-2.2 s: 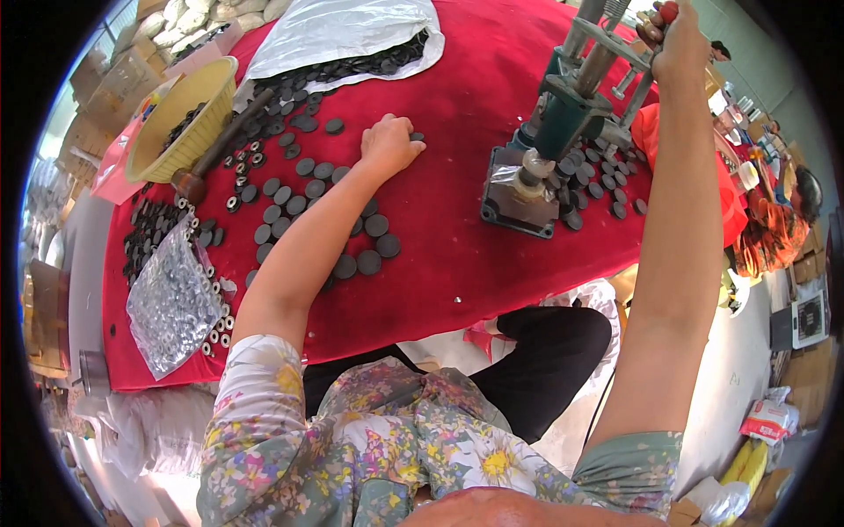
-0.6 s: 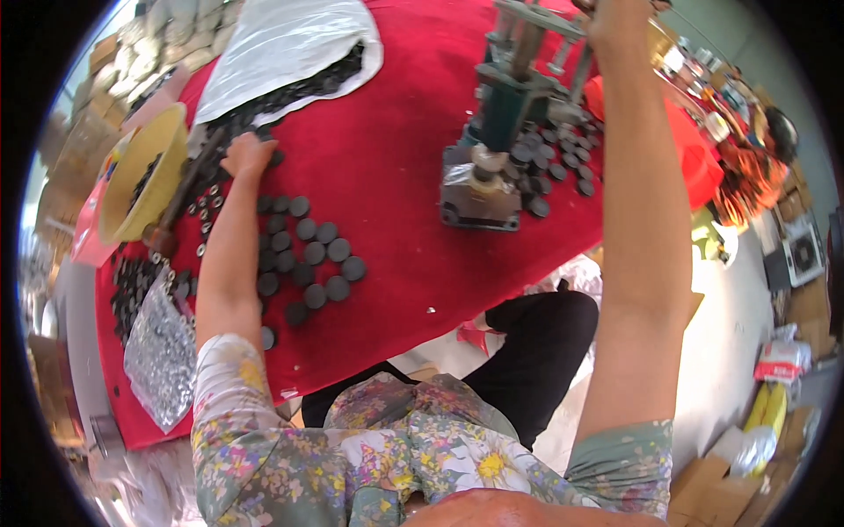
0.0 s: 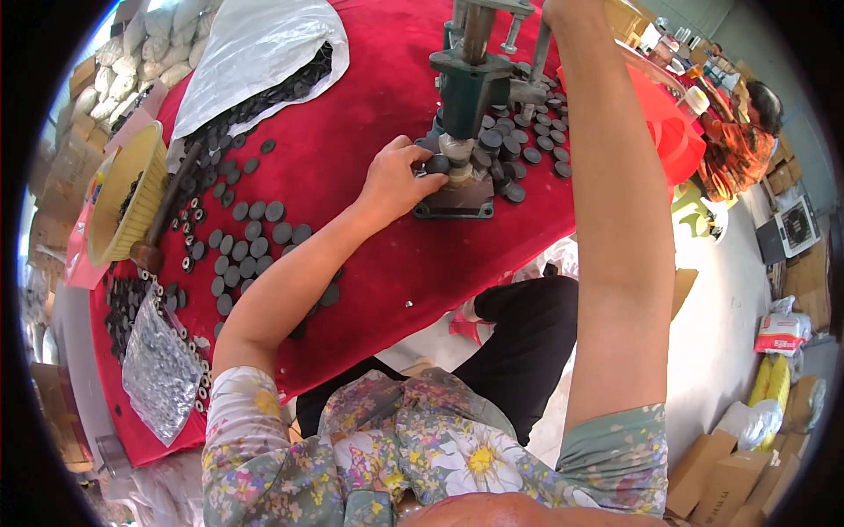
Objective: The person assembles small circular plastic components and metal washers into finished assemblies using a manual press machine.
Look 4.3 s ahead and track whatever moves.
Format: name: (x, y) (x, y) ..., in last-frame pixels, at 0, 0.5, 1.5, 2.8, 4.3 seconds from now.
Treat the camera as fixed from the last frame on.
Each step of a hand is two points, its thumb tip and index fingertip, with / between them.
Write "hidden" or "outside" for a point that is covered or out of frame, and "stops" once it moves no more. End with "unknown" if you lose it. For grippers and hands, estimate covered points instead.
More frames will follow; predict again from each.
green manual press machine: (462, 105) (462, 105) (462, 105) (462, 105) (413, 131)
press lever with red knob: (542, 47) (539, 50) (544, 44) (520, 24) (520, 24)
left hand: (440, 179)/(428, 159) (456, 175)/(441, 150) (365, 285)/(363, 240) (355, 293)/(348, 257) (358, 279)/(347, 249)
right hand: outside outside outside (490, 164)/(489, 132) (441, 131)/(406, 141)

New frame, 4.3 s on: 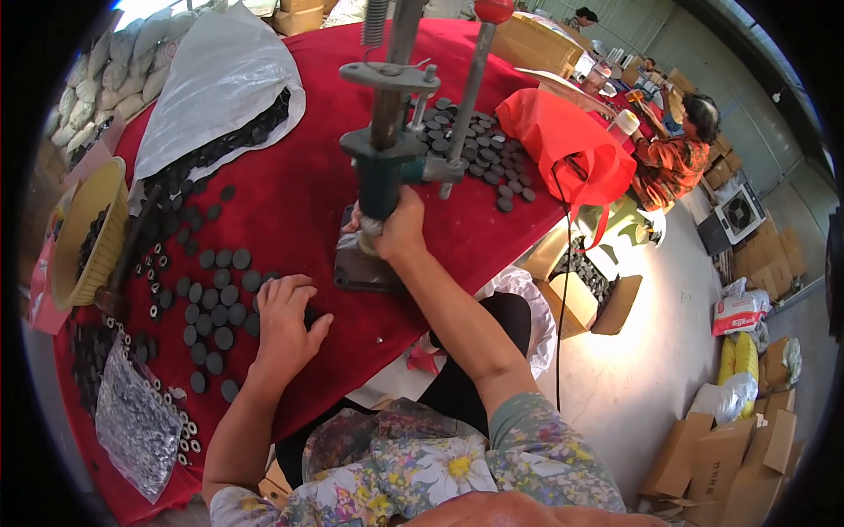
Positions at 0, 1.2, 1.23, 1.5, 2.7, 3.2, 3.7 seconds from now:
green manual press machine: (378, 182) (347, 199) stops
press lever with red knob: (473, 82) (473, 82) (473, 82) (473, 82) (448, 243) (457, 126) (439, 104)
dark plastic disc: (311, 318) (310, 296) (311, 292) (309, 294) hidden hidden hidden
dark plastic disc: hidden hidden hidden hidden hidden (287, 331) (352, 245)
left hand: (326, 322)/(315, 294) (316, 312)/(307, 282) (316, 310)/(307, 280) (319, 305)/(310, 278) (301, 297)/(289, 263) (288, 351)/(277, 323) (355, 258)/(340, 237)
right hand: (395, 178)/(363, 188) (498, 174)/(480, 169) (502, 164)/(485, 158) (510, 33)/(494, 31) (485, 339)/(473, 349) (550, 12)/(511, 24) outside

